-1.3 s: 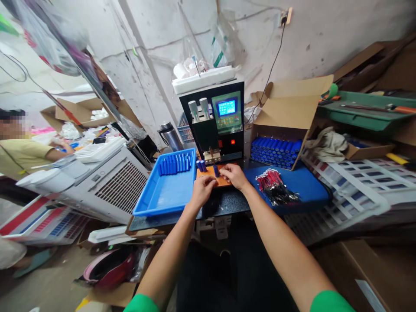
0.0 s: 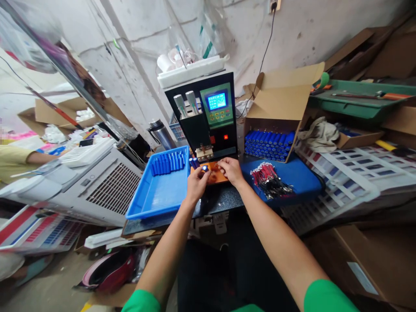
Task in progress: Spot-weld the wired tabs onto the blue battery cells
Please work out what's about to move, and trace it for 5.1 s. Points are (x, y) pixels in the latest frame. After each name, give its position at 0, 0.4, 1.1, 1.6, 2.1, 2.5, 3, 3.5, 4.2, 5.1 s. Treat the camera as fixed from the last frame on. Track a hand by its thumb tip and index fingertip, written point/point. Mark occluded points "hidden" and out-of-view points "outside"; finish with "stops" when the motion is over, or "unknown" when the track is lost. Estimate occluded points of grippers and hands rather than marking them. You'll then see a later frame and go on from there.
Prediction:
blue battery cell: (205, 170) (209, 167) (208, 166) (209, 166) (208, 166) (208, 167) (207, 167) (205, 166) (258, 150) (270, 135)
left hand: (210, 171)/(210, 169) (214, 168)/(214, 169) (211, 170)/(213, 167) (211, 170)/(213, 166) (211, 170)/(212, 168) (211, 170)/(213, 167) (211, 170)/(212, 167) (213, 169)/(210, 163) (261, 140)/(255, 140) (278, 134)/(275, 130)

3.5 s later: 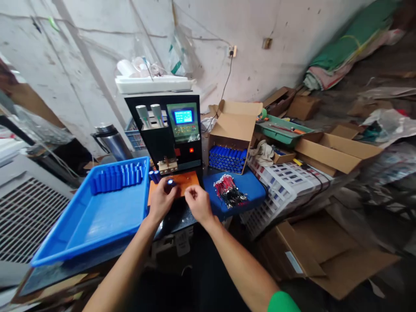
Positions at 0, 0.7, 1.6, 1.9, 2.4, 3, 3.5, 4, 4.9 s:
blue battery cell: (169, 185) (221, 167) (230, 155) (238, 152) hidden hidden hidden hidden hidden
left hand: (178, 187)/(174, 181) (223, 159)/(219, 159) (236, 154)/(234, 151) (237, 153)/(241, 151) (216, 171)/(217, 169) (161, 198)/(163, 200) (159, 207)/(163, 213) (159, 206)/(163, 211) (176, 215)/(179, 211)
right hand: (185, 194)/(184, 195) (196, 258)/(192, 259) (198, 258)/(193, 257) (198, 258)/(193, 257) (199, 259)/(196, 260) (220, 190)/(218, 193) unknown

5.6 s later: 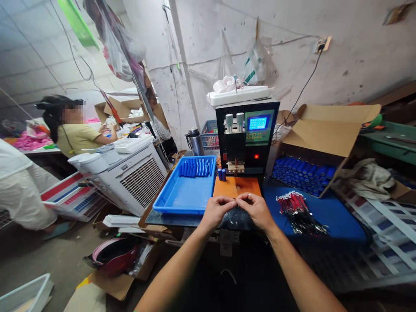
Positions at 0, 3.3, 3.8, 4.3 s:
blue battery cell: (224, 175) hidden hidden (234, 184)

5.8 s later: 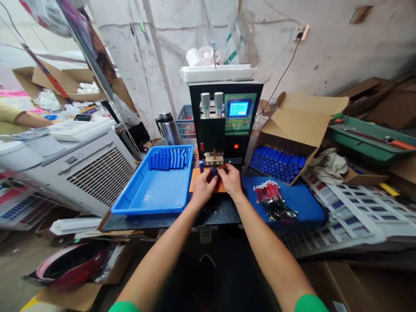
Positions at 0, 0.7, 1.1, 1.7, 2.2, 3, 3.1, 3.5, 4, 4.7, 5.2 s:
left hand: (216, 176)/(217, 173) (217, 176)/(217, 172) (217, 176)/(218, 173) (213, 180)/(210, 172) (214, 193)/(215, 192) (216, 180)/(215, 183) (217, 179)/(215, 182) (218, 186)/(222, 176) (218, 177)/(217, 175) stops
right hand: (218, 166)/(218, 169) (218, 166)/(218, 169) (220, 171)/(220, 173) (223, 172)/(223, 176) (223, 172)/(222, 175) (219, 177)/(220, 179) (219, 178)/(220, 179) (225, 170)/(225, 174) (225, 168)/(227, 174) (224, 168)/(225, 173) (221, 166)/(222, 171)

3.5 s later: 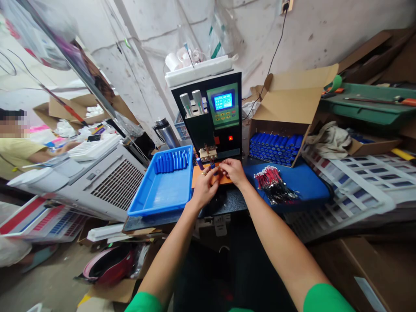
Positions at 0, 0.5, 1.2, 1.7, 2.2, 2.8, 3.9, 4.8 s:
blue battery cell: (213, 167) (210, 169) (211, 167) (211, 166) (211, 167) (212, 167) (211, 168) (281, 133)
left hand: (216, 180)/(218, 169) (214, 171)/(214, 169) (216, 169)/(217, 167) (214, 171)/(215, 167) stops
right hand: (219, 164)/(221, 167) (220, 162)/(223, 167) (218, 162)/(221, 166) (215, 161)/(218, 164) (213, 160)/(215, 165) (213, 161)/(215, 165) (213, 165)/(214, 167) (278, 139)/(278, 131)

